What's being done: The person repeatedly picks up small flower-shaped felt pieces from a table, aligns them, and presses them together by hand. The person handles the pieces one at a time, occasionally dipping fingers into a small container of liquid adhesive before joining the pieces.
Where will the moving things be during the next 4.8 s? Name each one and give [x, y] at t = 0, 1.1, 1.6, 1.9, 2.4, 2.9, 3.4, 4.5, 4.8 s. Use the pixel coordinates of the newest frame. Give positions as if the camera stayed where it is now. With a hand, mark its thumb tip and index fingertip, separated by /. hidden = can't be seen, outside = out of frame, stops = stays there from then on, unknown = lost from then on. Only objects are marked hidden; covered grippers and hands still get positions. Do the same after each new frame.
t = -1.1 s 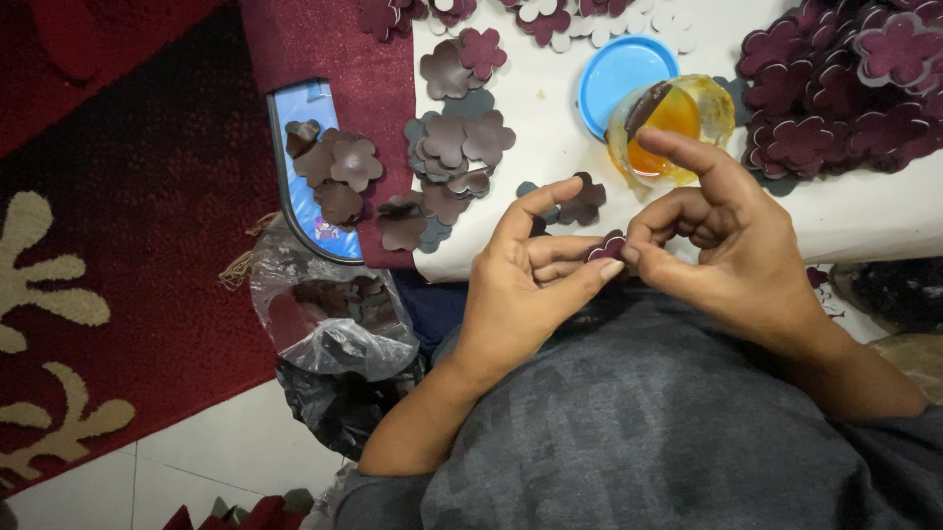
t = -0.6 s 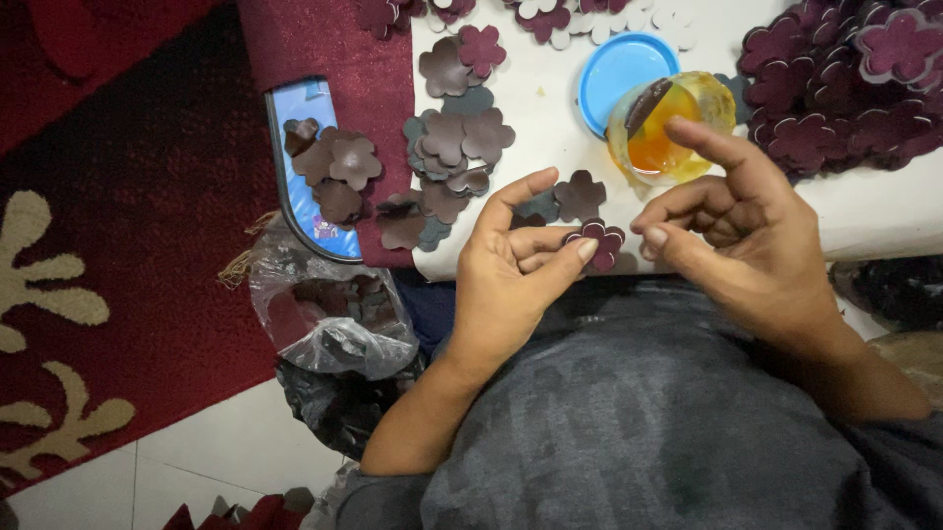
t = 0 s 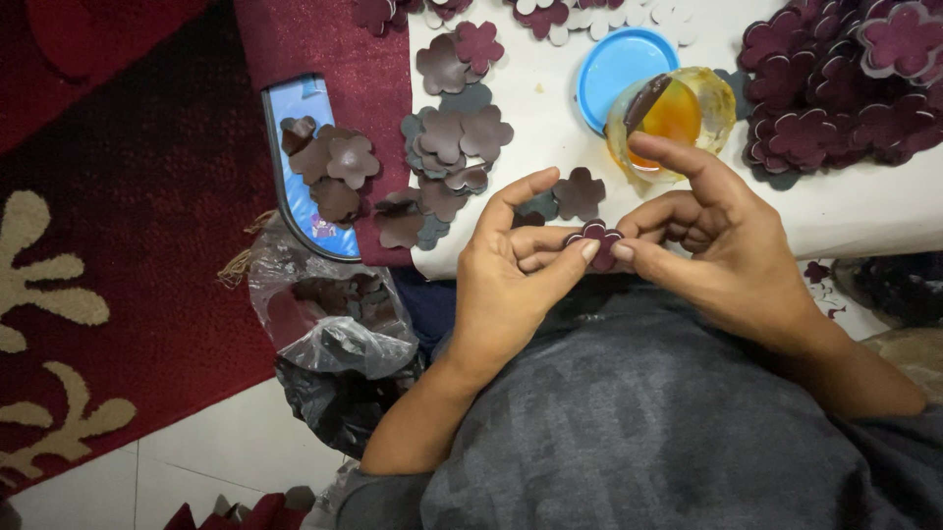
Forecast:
maroon layered felt flower: [595, 246] [606, 246] [622, 239] [707, 190] outside hidden hidden hidden hidden
maroon flower piece with white back: hidden hidden hidden hidden hidden hidden hidden outside [659, 80]
left hand: [585, 246]/[552, 176] [596, 242]/[551, 164] [612, 243]/[572, 165] [612, 233]/[573, 143] [536, 147]/[518, 98] outside outside outside [620, 74]/[603, 3]
right hand: [626, 253]/[638, 145] [664, 244]/[679, 131] [639, 264]/[656, 144] [740, 205]/[835, 64] outside outside [649, 189]/[694, 113] [657, 229]/[708, 184] [738, 192]/[746, 136]

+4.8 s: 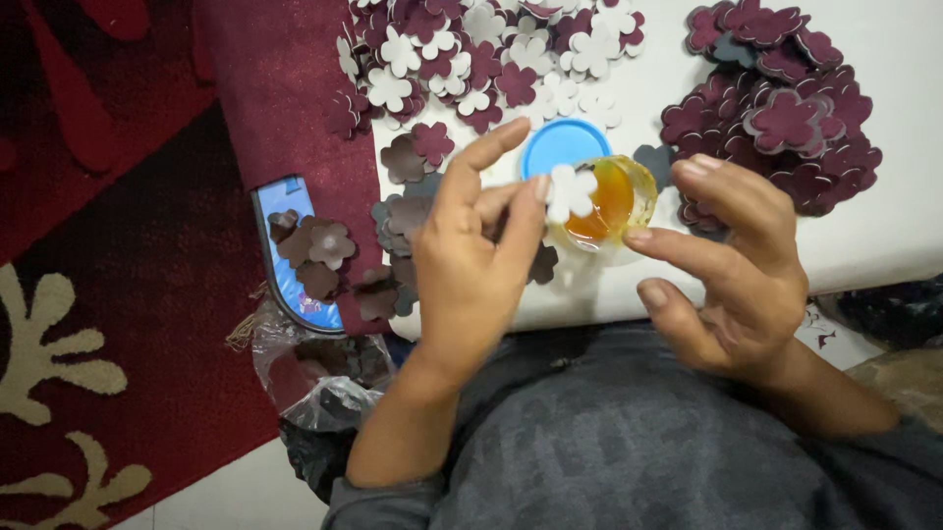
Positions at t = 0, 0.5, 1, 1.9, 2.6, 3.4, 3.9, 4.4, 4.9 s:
maroon flower piece with white back: [569, 193] [566, 265] [546, 281] [544, 310] [550, 291] [587, 273] [555, 305] [552, 306] [548, 309]
dark brown flower piece: [490, 302] [490, 302] [490, 302] [490, 302] [489, 296] [544, 280] [555, 286] [557, 289] [554, 294]
left hand: [534, 192]/[515, 134] [543, 267]/[511, 199] [517, 271]/[486, 207] [420, 270]/[410, 255] [478, 316]/[458, 287] [502, 297]/[502, 239] [518, 305]/[511, 240] [515, 308]/[503, 235] [512, 306]/[488, 231]
right hand: [648, 281]/[646, 236] [613, 277]/[570, 269] [620, 271]/[590, 264] [573, 311]/[580, 295] [579, 286]/[585, 262] [618, 264]/[637, 196] [591, 296]/[590, 218] [580, 298]/[583, 218] [575, 300]/[581, 217]

